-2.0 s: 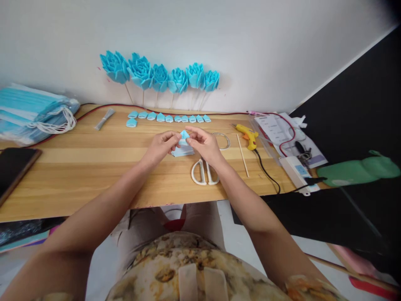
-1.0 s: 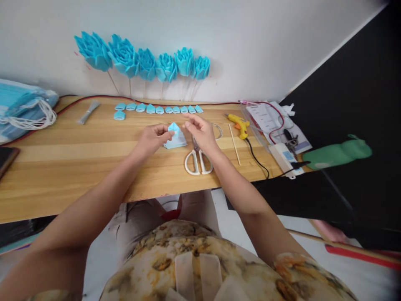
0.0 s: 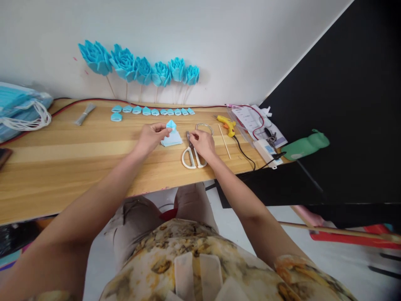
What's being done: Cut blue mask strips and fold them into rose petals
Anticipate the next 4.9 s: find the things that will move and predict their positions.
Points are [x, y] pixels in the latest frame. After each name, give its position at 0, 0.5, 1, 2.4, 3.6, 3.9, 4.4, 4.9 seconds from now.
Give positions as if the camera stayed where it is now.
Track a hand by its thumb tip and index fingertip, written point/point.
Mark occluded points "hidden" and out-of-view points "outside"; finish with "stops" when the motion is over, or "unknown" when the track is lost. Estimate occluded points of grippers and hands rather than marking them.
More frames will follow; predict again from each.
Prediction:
folded blue petal: [171, 126] [171, 127] [176, 130] [178, 132] [178, 131] [177, 131] [170, 123] [174, 124]
left hand: [173, 129]/[170, 133] [175, 130]/[170, 134] [178, 133]/[173, 138] [180, 136]/[177, 140] [180, 136]/[173, 140] [181, 136]/[172, 140] [173, 127]/[166, 133] [175, 128]/[168, 134]
right hand: [191, 135]/[189, 137] [193, 135]/[190, 137] [194, 130]/[190, 132] [185, 135]/[180, 134] [181, 132]/[177, 119] [180, 128]/[176, 119] [190, 152]/[192, 145] [197, 145]/[199, 140]

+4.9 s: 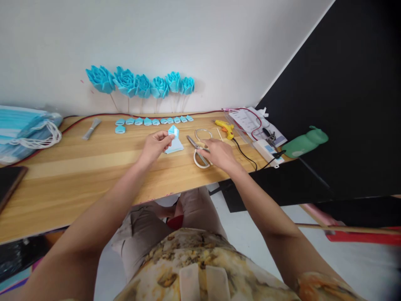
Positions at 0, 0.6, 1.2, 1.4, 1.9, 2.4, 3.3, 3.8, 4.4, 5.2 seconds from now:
folded blue petal: [174, 132] [200, 165] [192, 173] [191, 174] [201, 162] [178, 151] [168, 135] [163, 131] [163, 131] [165, 134]
stack of cut blue mask pieces: [174, 145] [174, 145] [174, 145] [174, 145] [174, 145] [174, 145] [174, 145] [174, 145] [176, 158] [176, 159]
left hand: [175, 136]/[169, 142] [197, 166]/[193, 170] [192, 174]/[187, 179] [191, 176]/[186, 181] [198, 164]/[195, 168] [178, 154]/[172, 158] [169, 140]/[165, 144] [165, 135]/[161, 140] [165, 134]/[161, 138] [168, 136]/[165, 140]
right hand: [198, 150]/[199, 145] [209, 145]/[207, 144] [208, 151]/[206, 152] [207, 151]/[206, 152] [209, 151]/[208, 153] [215, 151]/[215, 153] [202, 135]/[199, 135] [188, 139]/[184, 139] [176, 152]/[170, 150] [162, 132]/[164, 135]

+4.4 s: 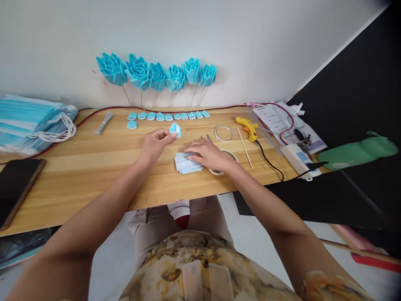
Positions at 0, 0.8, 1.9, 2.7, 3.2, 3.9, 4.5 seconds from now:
left hand: [178, 134]/[173, 138] [181, 137]/[177, 140] [170, 127]/[169, 131] [173, 131]/[171, 135] [177, 134]/[172, 134] [169, 128]/[167, 131] [172, 131]/[170, 143]
right hand: [189, 153]/[182, 151] [174, 131]/[176, 134] [178, 135]/[181, 137] [182, 127]/[176, 124] [185, 124]/[182, 120] [184, 123]/[180, 120] [174, 121]/[176, 124]

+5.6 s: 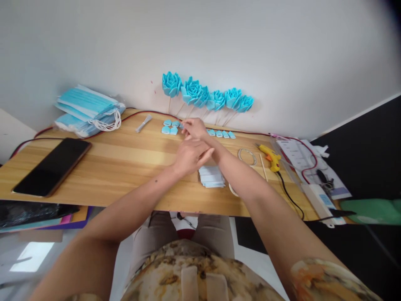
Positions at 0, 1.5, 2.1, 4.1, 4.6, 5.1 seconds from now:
roll of white tape: [247, 157] [247, 157] [248, 157] [209, 143] [211, 144] [213, 145]
left hand: [214, 148]/[204, 157] [219, 164]/[214, 169] [218, 171]/[215, 171] [201, 131]/[210, 147] [202, 131]/[211, 148] [205, 134]/[214, 152]

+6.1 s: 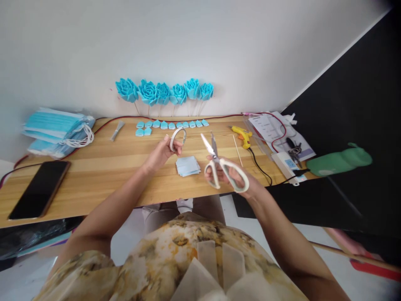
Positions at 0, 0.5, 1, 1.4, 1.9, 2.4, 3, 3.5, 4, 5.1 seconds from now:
white-handled scissors: [219, 164] [193, 165] [194, 162] [195, 161] [195, 159] [192, 180] [200, 171] [195, 167] [196, 166] [196, 179]
roll of white tape: [178, 139] [182, 141] [185, 141] [188, 142] [185, 141] [182, 140] [184, 145] [187, 148] hidden [187, 144]
left hand: [168, 133]/[182, 146] [174, 141]/[186, 150] unknown
right hand: [228, 166]/[209, 159] [198, 166]/[183, 166] [196, 161]/[183, 161] [198, 159]/[185, 161] [198, 159]/[184, 160] [202, 191]/[180, 181] [206, 174]/[190, 172] [200, 169]/[187, 168] [202, 164]/[187, 166] [194, 191]/[186, 179]

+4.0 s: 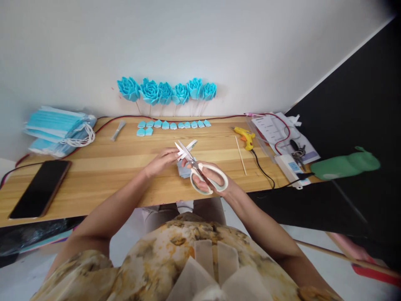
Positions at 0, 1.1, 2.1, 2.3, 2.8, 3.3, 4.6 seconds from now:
white-handled scissors: [197, 168] [197, 181] [200, 173] [199, 172] [203, 171] [201, 172] [202, 174]
right hand: [203, 167]/[188, 168] [195, 194]/[187, 181] [205, 177]/[192, 175] [202, 176]/[191, 174] [205, 169]/[193, 173] [201, 172]/[191, 174] [209, 177]/[194, 181]

